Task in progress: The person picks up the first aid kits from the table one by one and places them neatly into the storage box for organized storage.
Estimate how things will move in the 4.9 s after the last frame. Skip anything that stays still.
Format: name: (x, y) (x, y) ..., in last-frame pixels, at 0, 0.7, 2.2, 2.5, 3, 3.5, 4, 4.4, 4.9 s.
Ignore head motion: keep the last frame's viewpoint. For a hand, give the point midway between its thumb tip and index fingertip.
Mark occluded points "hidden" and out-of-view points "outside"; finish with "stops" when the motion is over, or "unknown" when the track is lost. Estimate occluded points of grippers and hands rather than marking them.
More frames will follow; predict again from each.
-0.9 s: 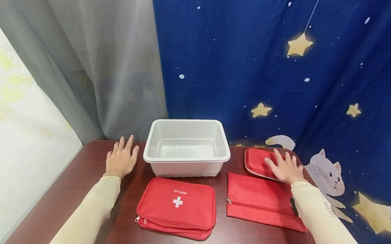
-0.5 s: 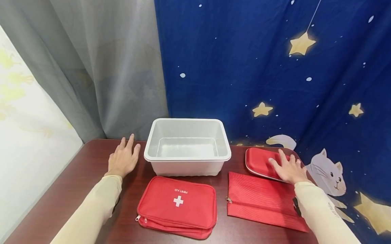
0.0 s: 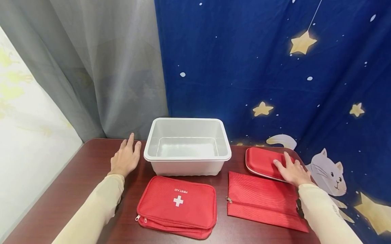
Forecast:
red hard-shell zip case: (271, 163) (271, 163) (271, 163) (271, 163) (271, 164) (271, 163) (266, 159) (263, 157) (259, 147)
left hand: (131, 137) (134, 135) (144, 134) (145, 136) stops
right hand: (278, 157) (281, 158) (287, 163) (286, 167) (284, 171) (287, 164) (287, 159) (283, 159) (276, 150)

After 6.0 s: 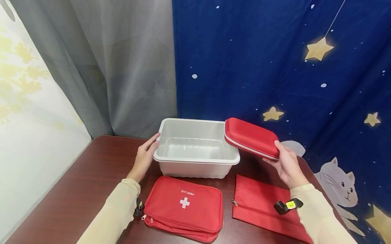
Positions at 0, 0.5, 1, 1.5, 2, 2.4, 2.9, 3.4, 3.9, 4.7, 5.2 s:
red hard-shell zip case: (252, 138) (237, 136) (225, 136) (212, 136) (203, 138) (201, 141) (196, 146) (192, 152) stops
right hand: (271, 140) (259, 137) (248, 134) (236, 132) (225, 132) (220, 133) (218, 137) (220, 136) (235, 136) (251, 144) (253, 153)

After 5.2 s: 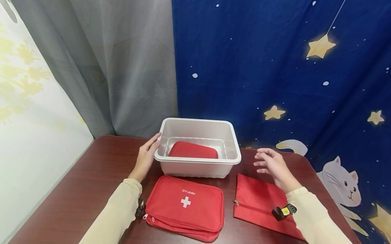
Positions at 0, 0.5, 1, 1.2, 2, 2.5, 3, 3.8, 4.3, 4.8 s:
right hand: (254, 153) (261, 162) (270, 171) (274, 173) (288, 181) (292, 183) (292, 186) (292, 195) (291, 195) (287, 194)

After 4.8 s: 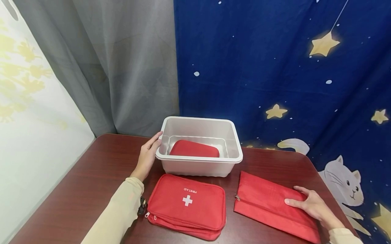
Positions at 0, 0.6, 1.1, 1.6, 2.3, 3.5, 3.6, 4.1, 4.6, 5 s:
flat red zipper pouch: (276, 205) (271, 203) (270, 201) (270, 201) (277, 195) (291, 170) (290, 169) (283, 159) (266, 153) (255, 150)
right hand: (289, 193) (286, 198) (289, 199) (288, 198) (297, 191) (314, 173) (314, 170) (305, 160) (287, 151) (276, 148)

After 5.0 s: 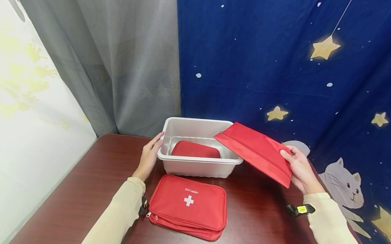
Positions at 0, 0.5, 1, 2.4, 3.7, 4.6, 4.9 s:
flat red zipper pouch: (256, 151) (245, 150) (237, 147) (213, 144) (206, 147) (199, 147) (199, 147)
right hand: (277, 150) (266, 146) (260, 141) (233, 131) (228, 130) (225, 125) (235, 127)

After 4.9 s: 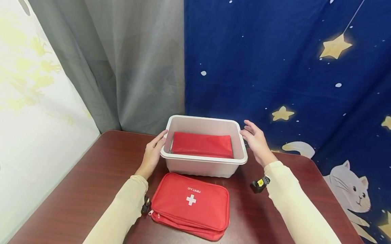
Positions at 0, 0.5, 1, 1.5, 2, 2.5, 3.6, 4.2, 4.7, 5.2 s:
right hand: (240, 126) (247, 134) (248, 142) (247, 152) (243, 162) (241, 169) (227, 183) (218, 190) (214, 195) (212, 198)

